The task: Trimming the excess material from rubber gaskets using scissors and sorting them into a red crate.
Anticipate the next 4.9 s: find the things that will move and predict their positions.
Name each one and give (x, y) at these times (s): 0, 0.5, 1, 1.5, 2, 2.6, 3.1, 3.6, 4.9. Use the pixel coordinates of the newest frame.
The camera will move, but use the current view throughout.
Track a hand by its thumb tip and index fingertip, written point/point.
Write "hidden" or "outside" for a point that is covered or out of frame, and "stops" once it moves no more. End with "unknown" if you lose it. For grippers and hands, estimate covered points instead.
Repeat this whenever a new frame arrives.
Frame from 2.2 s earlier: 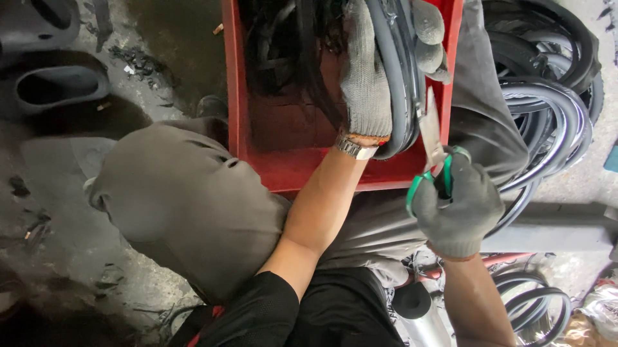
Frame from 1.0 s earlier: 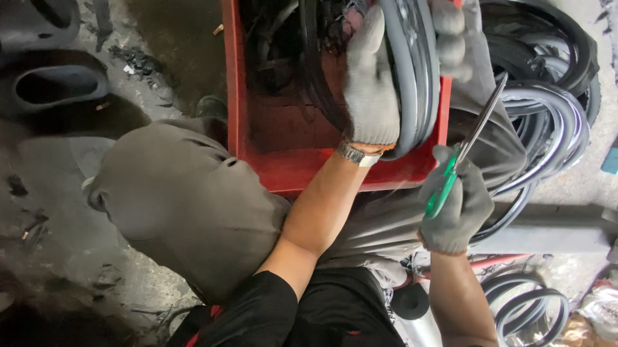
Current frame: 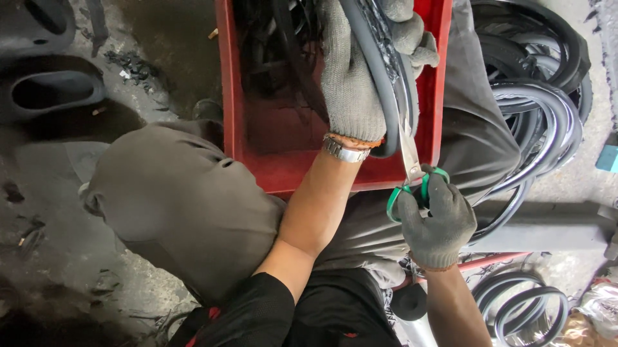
green-handled scissors: (413, 172) (419, 161) (421, 158) (422, 161) (423, 150) (421, 161) (425, 158) (428, 155) (432, 148)
black rubber ring gasket: (388, 67) (391, 62) (396, 65) (399, 68) (399, 68) (398, 65) (401, 64) (403, 65) (407, 64)
left hand: (339, 31)/(377, 6) (337, 21)/(382, 18) (351, 48)/(380, 37) (348, 23)/(397, 28) (371, 51)/(376, 32) (352, 37)/(390, 32) (364, 46)/(389, 37) (361, 46)/(386, 41) (366, 25)/(422, 32)
right hand: (407, 188)/(423, 172) (407, 179)/(432, 160) (406, 174)/(436, 159) (412, 178)/(434, 156) (409, 167)/(439, 149) (414, 179)/(434, 158) (413, 179)/(439, 156) (415, 171)/(447, 157) (420, 168)/(452, 152)

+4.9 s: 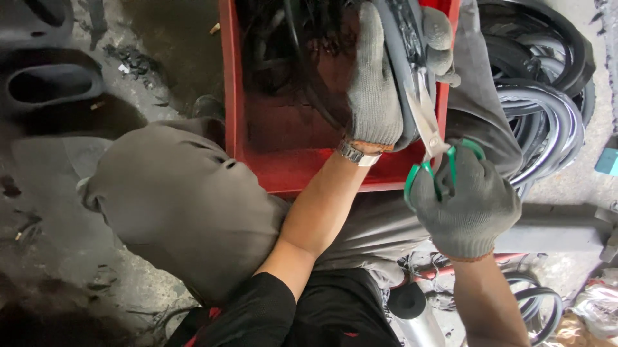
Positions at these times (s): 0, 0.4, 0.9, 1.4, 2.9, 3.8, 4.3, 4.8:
green-handled scissors: (434, 145) (428, 143) (430, 129) (445, 138) (437, 138) (432, 148) (488, 157) (460, 161)
black rubber ring gasket: (408, 60) (410, 58) (411, 57) (410, 64) (384, 63) (382, 63) (369, 62) (379, 63)
left hand: (365, 20)/(422, 27) (365, 19)/(420, 26) (368, 19)/(424, 33) (370, 18)/(432, 35) (328, 6)/(373, 18) outside/(361, 13) (301, 14)/(339, 7) (306, 2)/(350, 6)
right hand: (422, 164)/(455, 148) (412, 165)/(448, 145) (411, 154)/(449, 134) (434, 153)/(443, 145) (432, 154)/(448, 160) (424, 160)/(444, 155) (481, 188)/(480, 188) (459, 193)/(462, 182)

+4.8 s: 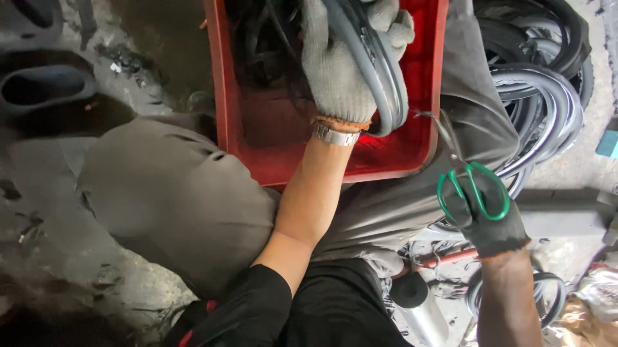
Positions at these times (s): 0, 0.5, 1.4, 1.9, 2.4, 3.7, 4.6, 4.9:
green-handled scissors: (457, 161) (444, 164) (450, 196) (447, 175) (421, 144) (428, 147) (423, 137) (425, 133)
black rubber ring gasket: (377, 60) (376, 62) (373, 53) (373, 54) (387, 55) (396, 54) stops
left hand: outside/(348, 2) (311, 1)/(352, 17) outside/(342, 4) outside/(350, 7) (337, 16)/(391, 29) (364, 41)/(375, 12) (346, 23)/(395, 21) (357, 39)/(382, 27)
right hand: (456, 193)/(459, 182) (451, 199)/(445, 191) (465, 205)/(451, 213) (443, 195)/(452, 196) (403, 164)/(446, 150) (413, 167)/(438, 171) (407, 160)/(447, 140) (409, 157)/(450, 138)

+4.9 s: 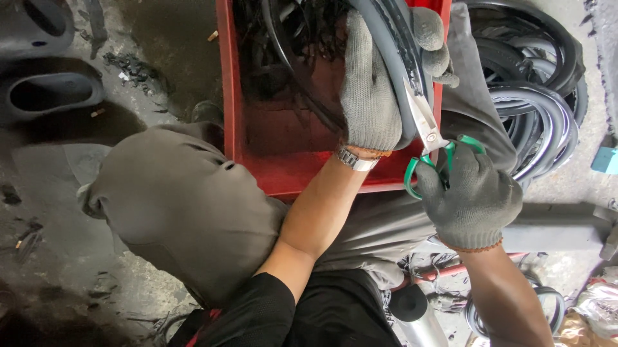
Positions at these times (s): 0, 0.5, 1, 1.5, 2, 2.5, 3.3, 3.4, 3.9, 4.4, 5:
green-handled scissors: (432, 139) (436, 137) (421, 149) (428, 144) (428, 146) (443, 153) (432, 145) (432, 145) (436, 151) (430, 142) (435, 142)
black rubber ring gasket: (405, 60) (405, 58) (381, 57) (393, 56) (399, 54) (394, 56) (405, 56) stops
left hand: (365, 44)/(390, 32) (356, 37)/(395, 34) (319, 27)/(376, 14) (334, 22)/(376, 16) (339, 28)/(397, 4) (332, 24)/(375, 12) (344, 27)/(393, 6) (344, 29)/(390, 11) (347, 29)/(397, 6) (348, 27)/(391, 15) (353, 31)/(393, 18)
right hand: (415, 162)/(458, 144) (423, 160)/(457, 148) (411, 166)/(443, 158) (411, 165)/(448, 150) (420, 162)/(451, 148) (423, 173)/(460, 161) (413, 167)/(452, 151) (414, 166)/(452, 152) (420, 168)/(453, 160) (415, 163)/(454, 146) (421, 158)/(456, 156)

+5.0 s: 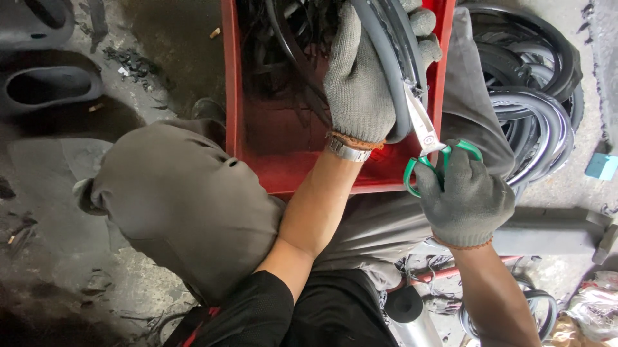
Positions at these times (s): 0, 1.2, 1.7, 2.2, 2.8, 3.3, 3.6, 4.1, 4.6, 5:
green-handled scissors: (429, 142) (434, 137) (439, 135) (434, 133) (437, 127) (438, 125) (445, 124) (442, 121) (441, 115) (439, 125)
black rubber ring gasket: (400, 56) (409, 56) (412, 52) (412, 50) (413, 53) (415, 49) (414, 48) (424, 51) (421, 49) (412, 48)
left hand: (348, 32)/(387, 20) (358, 30)/(397, 14) (367, 30)/(408, 18) (370, 30)/(410, 20) (375, 29)/(413, 23) (375, 33)/(415, 24) (374, 38)/(417, 33) (390, 49)/(414, 34) (386, 50)/(403, 35) (365, 37)/(421, 23)
right hand: (415, 158)/(449, 155) (421, 156)/(457, 142) (427, 156)/(450, 154) (419, 158)/(457, 144) (423, 151)/(456, 143) (424, 147)/(460, 129) (426, 147)/(451, 161) (421, 141)/(454, 145) (422, 143)/(455, 140) (420, 154)/(451, 162)

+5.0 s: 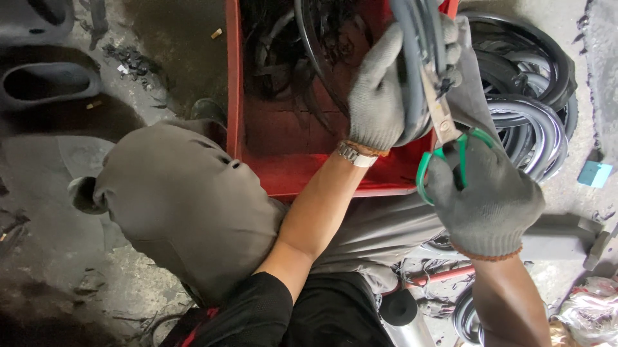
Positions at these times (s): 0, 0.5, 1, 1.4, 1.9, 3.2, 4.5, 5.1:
green-handled scissors: (445, 127) (431, 140) (436, 136) (443, 137) (451, 141) (445, 134) (455, 127) (456, 119)
black rubber ring gasket: (422, 48) (418, 59) (424, 59) (428, 58) (432, 56) (434, 52) (448, 50) (441, 47)
left hand: (375, 36)/(432, 23) (375, 22)/(429, 35) (386, 34)/(439, 43) (392, 33)/(438, 34) (399, 40)/(436, 26) (403, 37)/(441, 27) (428, 48)/(458, 58) (421, 48)/(453, 46)
right hand: (425, 155)/(455, 165) (415, 161)/(448, 152) (419, 157)/(454, 144) (425, 164)/(461, 151) (436, 160)/(456, 162) (425, 157)/(457, 151) (436, 147)/(456, 153) (438, 142)/(461, 144)

